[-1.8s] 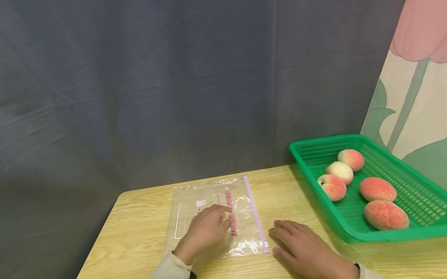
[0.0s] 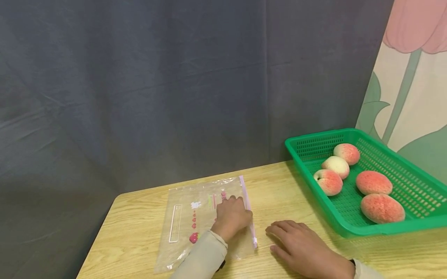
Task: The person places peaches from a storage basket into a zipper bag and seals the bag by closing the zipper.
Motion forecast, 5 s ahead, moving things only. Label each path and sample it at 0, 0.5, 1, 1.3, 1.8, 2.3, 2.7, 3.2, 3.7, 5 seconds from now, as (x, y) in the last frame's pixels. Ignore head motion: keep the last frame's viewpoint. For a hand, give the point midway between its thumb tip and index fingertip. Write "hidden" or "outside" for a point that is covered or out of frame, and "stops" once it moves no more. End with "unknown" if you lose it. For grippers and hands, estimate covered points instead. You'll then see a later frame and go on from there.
clear zipper bag with purple zipper: (207, 222) (205, 223) (201, 227) (203, 226) (207, 224) (207, 223) (209, 221) (211, 218) (213, 220) (218, 216)
left hand: (249, 210) (249, 211) (242, 211) (245, 212) (248, 215) (245, 213) (239, 209) (236, 211) (238, 206) (232, 194)
right hand: (274, 239) (271, 228) (254, 217) (251, 209) (253, 211) (255, 213) (259, 215) (259, 218) (262, 211) (266, 211)

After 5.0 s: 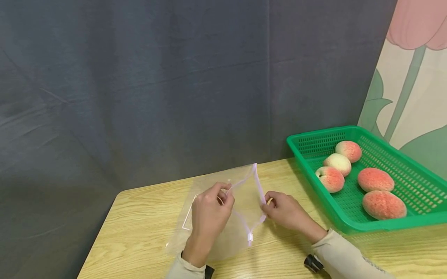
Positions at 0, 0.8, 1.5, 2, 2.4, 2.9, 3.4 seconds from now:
clear zipper bag with purple zipper: (220, 212) (218, 210) (215, 210) (214, 209) stops
left hand: (234, 190) (241, 196) (242, 192) (240, 190) (239, 191) stops
right hand: (268, 207) (266, 201) (272, 194) (327, 184) (370, 183) (385, 196) (382, 199)

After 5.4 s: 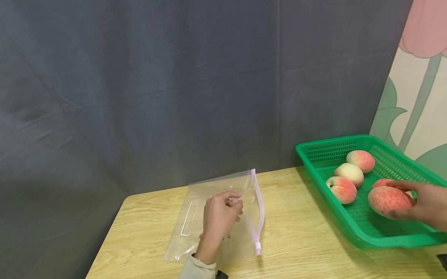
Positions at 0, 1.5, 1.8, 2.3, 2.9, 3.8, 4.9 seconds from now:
large red speckled peach: (390, 201) (312, 195) (279, 207) (265, 217) (241, 237) stops
left hand: (245, 200) (247, 202) (248, 203) (249, 205) stops
right hand: (394, 199) (316, 194) (283, 204) (266, 216) (260, 211) (325, 175) (338, 176)

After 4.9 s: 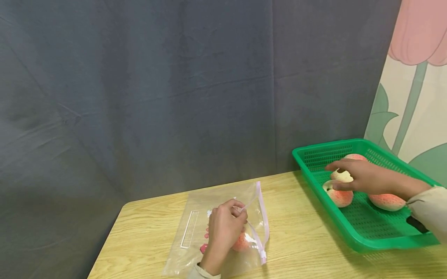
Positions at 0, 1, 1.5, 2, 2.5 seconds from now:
yellow and red peach with stem: (339, 194) (337, 195) (337, 196) (338, 196) (341, 184)
right hand: (334, 179) (336, 196) (336, 197) (336, 196) (340, 183)

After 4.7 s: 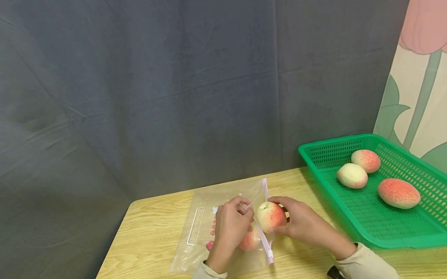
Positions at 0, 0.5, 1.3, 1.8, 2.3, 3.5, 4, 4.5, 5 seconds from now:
yellow and red peach with stem: (272, 218) (265, 221) (257, 215) (252, 217) hidden (247, 223) stops
right hand: (274, 215) (268, 222) (260, 215) (258, 214) (260, 214) (359, 183) (384, 179) (392, 188) (392, 190)

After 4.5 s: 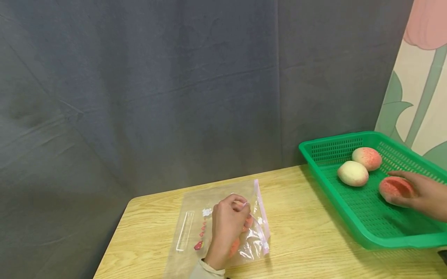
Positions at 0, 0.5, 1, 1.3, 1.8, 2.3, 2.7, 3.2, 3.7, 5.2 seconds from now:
large red speckled peach: (397, 191) (396, 194) (395, 197) (396, 201) (395, 201) (392, 205) (395, 205) (389, 198) (379, 189) (279, 205)
right hand: (394, 186) (394, 189) (398, 191) (399, 197) (390, 203) (390, 208) (390, 205) (383, 193) (379, 181) (278, 201)

